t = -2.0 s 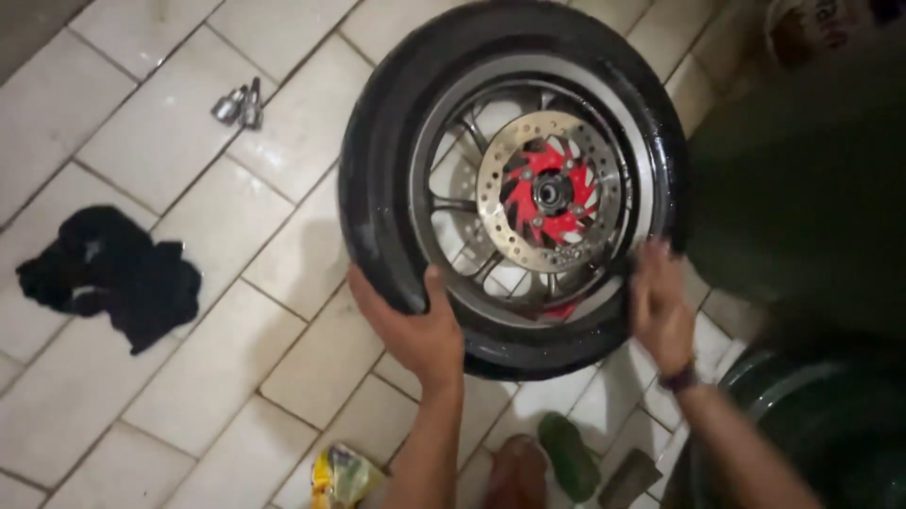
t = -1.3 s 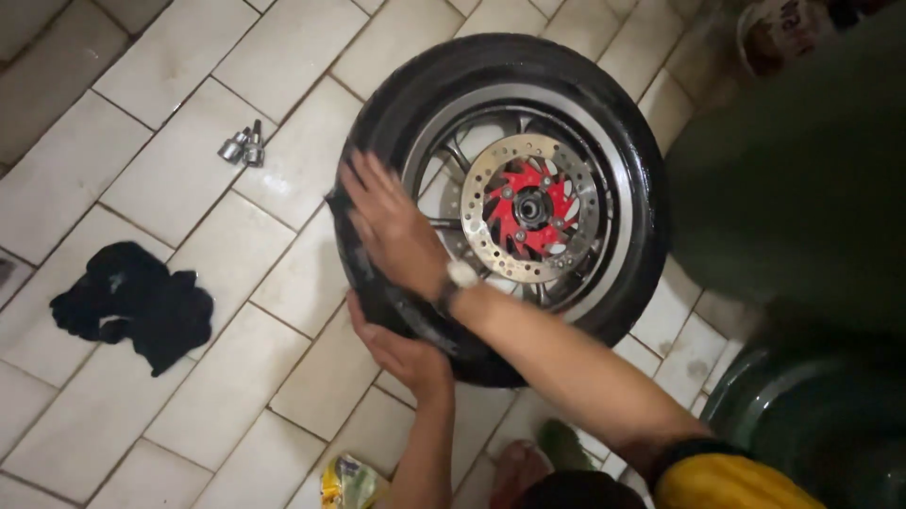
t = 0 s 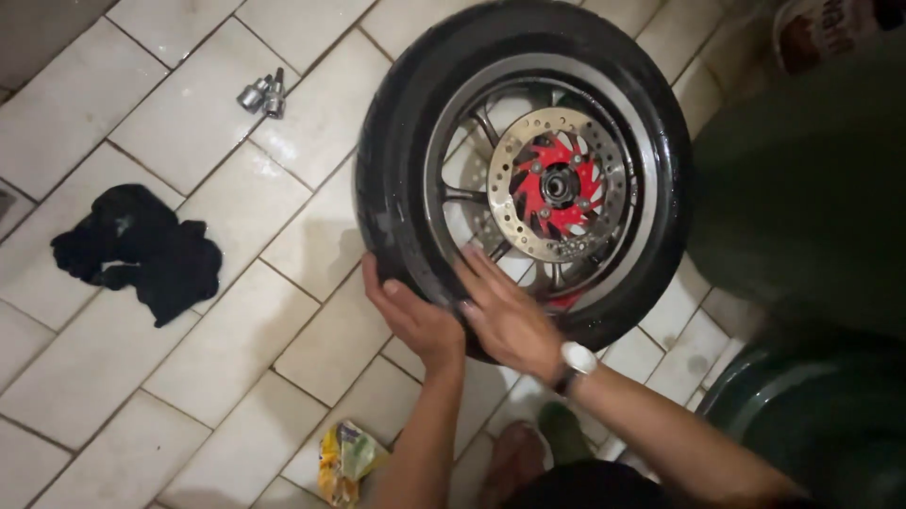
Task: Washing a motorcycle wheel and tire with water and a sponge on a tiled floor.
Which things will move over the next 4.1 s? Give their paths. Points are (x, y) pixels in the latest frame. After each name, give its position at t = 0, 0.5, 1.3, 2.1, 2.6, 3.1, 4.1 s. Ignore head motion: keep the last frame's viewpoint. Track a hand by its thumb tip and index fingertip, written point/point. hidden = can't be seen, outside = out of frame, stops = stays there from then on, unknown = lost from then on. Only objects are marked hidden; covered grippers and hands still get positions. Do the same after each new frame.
motorcycle wheel with black tire: (527, 181) (525, 175) (547, 157) (836, 177) (653, 25) outside (477, 108)
small dark scrubbing cloth: hidden (612, 44) hidden hidden hidden hidden outside
left hand: (388, 281)/(370, 256) (394, 272)/(368, 252) (610, 298)/(565, 264) (881, 210)/(729, 175) outside outside (321, 59)/(287, 44)
right hand: (469, 300)/(463, 250) (607, 98)/(610, 47) (664, 283)/(662, 262) outside/(852, 155) (548, 266)/(523, 247) (507, 281)/(495, 313) (714, 10)/outside

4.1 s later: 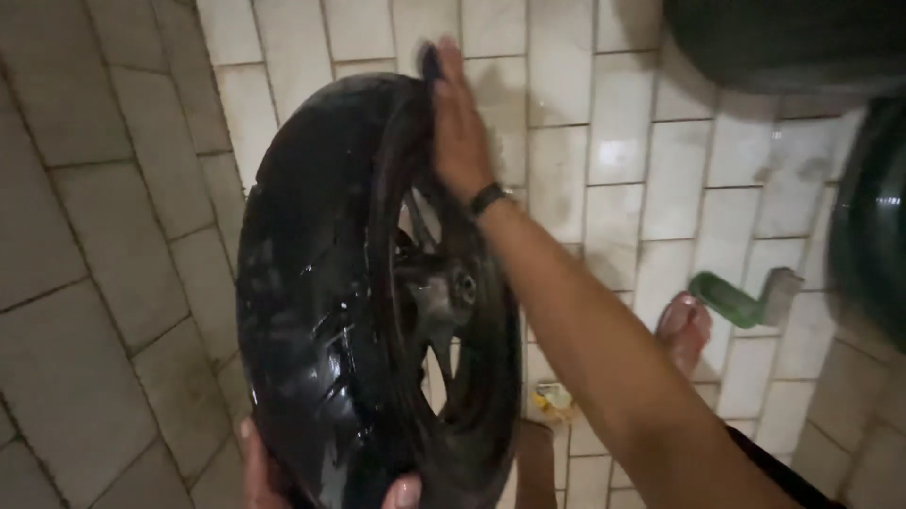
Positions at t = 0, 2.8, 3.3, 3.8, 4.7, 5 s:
motorcycle wheel with black tire: (379, 297) hidden hidden (307, 284) (301, 320) (294, 309)
small dark scrubbing cloth: (429, 64) hidden (432, 285) (404, 300) hidden hidden
right hand: (446, 97)/(447, 54) (462, 407)/(449, 385) (445, 305)/(444, 276) (437, 327)/(397, 310) (375, 294)/(357, 271) (371, 342)/(358, 334)

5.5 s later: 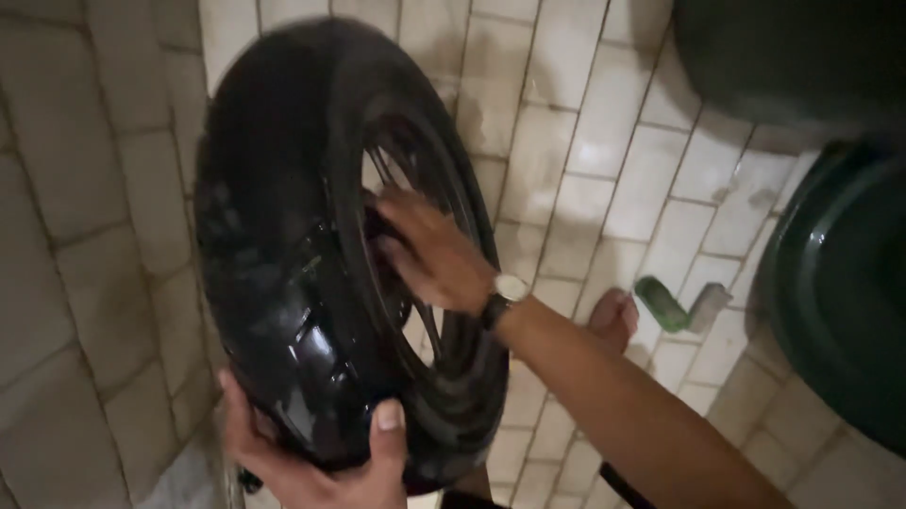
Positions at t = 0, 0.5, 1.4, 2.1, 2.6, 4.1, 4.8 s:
motorcycle wheel with black tire: (351, 254) (360, 263) (362, 247) (367, 244) (376, 230) (387, 333) (365, 367)
small dark scrubbing cloth: (377, 223) (434, 235) hidden hidden (470, 250) (520, 216) (520, 216)
left hand: (383, 390)/(217, 376) (402, 397)/(232, 353) (385, 390)/(217, 343) (386, 376)/(233, 340) (399, 372)/(240, 342) (473, 406)/(331, 465) (474, 399)/(276, 448)
right hand: (386, 240)/(370, 198) (421, 302)/(389, 258) (461, 214)/(458, 199) (426, 167)/(413, 180) (457, 252)/(464, 230) outside outside

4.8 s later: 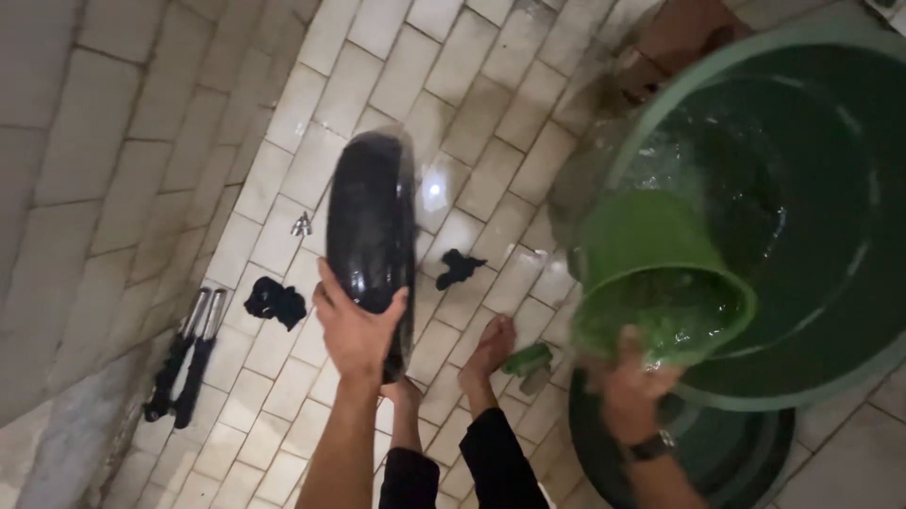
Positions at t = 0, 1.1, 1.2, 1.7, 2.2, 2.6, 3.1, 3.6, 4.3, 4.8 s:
motorcycle wheel with black tire: (372, 252) (354, 238) (344, 238) (372, 223) (375, 211) (383, 208) (400, 219) (389, 236) (387, 247) (384, 247)
green plastic water dipper: (660, 280) (450, 207) (446, 190) (839, 232) (671, 171) (717, 295) (620, 350) (619, 344) (772, 199) (759, 142)
left hand: (405, 290)/(317, 260) (388, 275)/(328, 216) (384, 265)/(318, 213) (391, 259)/(322, 199) (403, 252)/(314, 209) (401, 243)/(311, 211) (402, 250)/(316, 226) (400, 261)/(311, 240) (393, 263)/(306, 252) (400, 268)/(315, 252)
right hand: (613, 335)/(620, 335) (425, 278)/(449, 257) (432, 264)/(455, 240) (779, 234)/(798, 226) (680, 205)/(675, 222) (745, 348)/(735, 357) (623, 384)/(622, 413) (566, 343)/(569, 348) (722, 222)/(729, 228) (756, 195)/(737, 209)

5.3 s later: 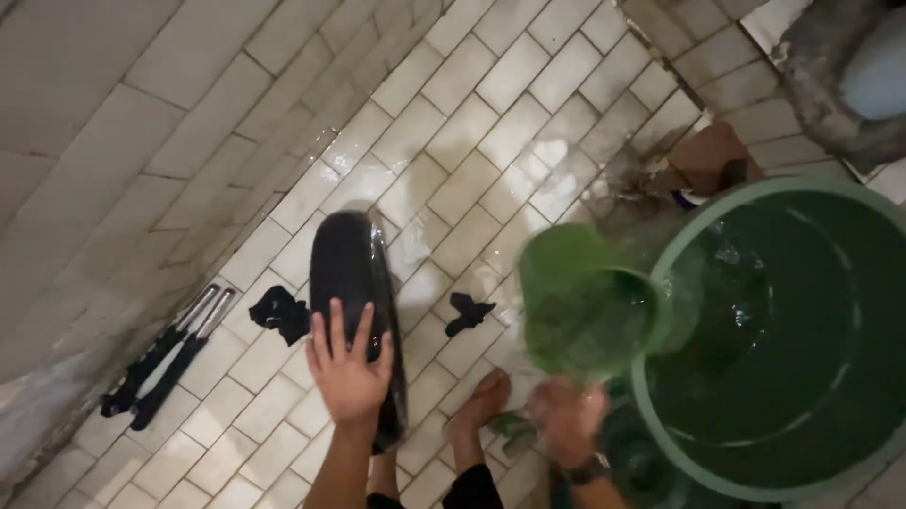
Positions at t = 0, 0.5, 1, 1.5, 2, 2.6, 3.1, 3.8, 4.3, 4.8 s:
motorcycle wheel with black tire: (357, 322) (315, 325) (286, 306) (325, 274) (333, 288) (329, 264) (334, 272) (324, 280) (326, 278) (289, 292)
green plastic water dipper: (583, 301) (377, 251) (522, 93) (693, 334) (705, 329) (429, 339) (417, 282) (678, 342) (649, 284) (543, 336)
left hand: (385, 337)/(367, 307) (342, 309)/(313, 272) (290, 308)/(232, 277) (309, 286)/(259, 256) (334, 280)/(271, 247) (348, 285)/(275, 242) (348, 289)/(281, 248) (339, 299)/(268, 263) (336, 301)/(268, 265) (308, 294)/(286, 273)
right hand: (558, 389)/(560, 381) (366, 326)/(382, 314) (470, 161)/(484, 149) (640, 340)/(646, 346) (699, 379)/(669, 394) (469, 384)/(450, 397) (459, 312)/(449, 329) (659, 361)/(653, 365) (655, 330)/(638, 343) (540, 416)/(549, 402)

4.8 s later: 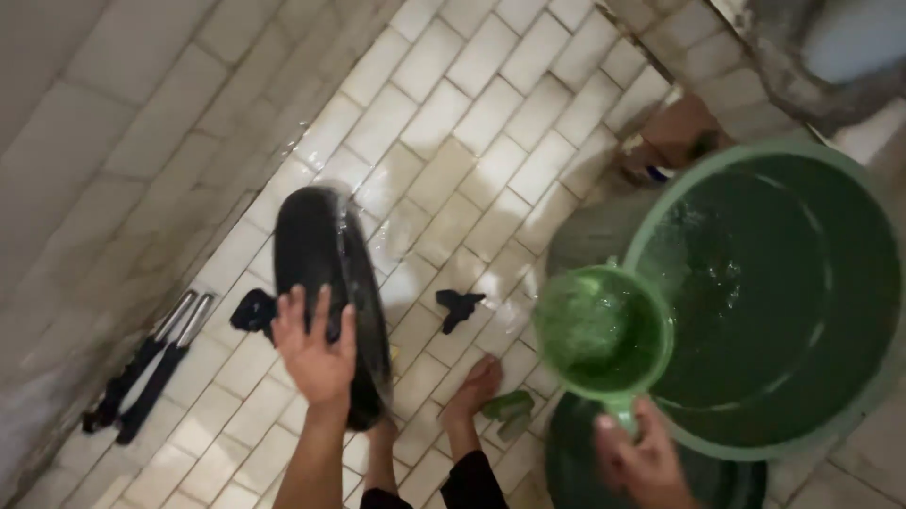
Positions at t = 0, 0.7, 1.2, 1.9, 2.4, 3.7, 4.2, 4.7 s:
motorcycle wheel with black tire: (331, 304) (291, 252) (274, 232) (266, 265) (275, 248) (347, 245) (348, 243) (318, 252)
small dark scrubbing cloth: (457, 307) (457, 307) (457, 307) (457, 307) (457, 307) (485, 268) (327, 236) (352, 232)
green plastic water dipper: (603, 331) (370, 284) (341, 314) (597, 316) hidden hidden hidden hidden
left hand: (351, 305)/(327, 284) (338, 317)/(293, 270) (320, 290)/(245, 271) (311, 296)/(209, 280) (278, 304)/(249, 313) (316, 319)/(322, 316) (349, 327)/(349, 340) (290, 282)/(258, 271)
right hand: (609, 416)/(614, 400) (377, 389)/(394, 371) (402, 404)/(398, 388) (530, 416)/(547, 400) (395, 282)/(364, 284) (487, 259)/(490, 257) (341, 237)/(342, 230) (360, 247)/(364, 245)

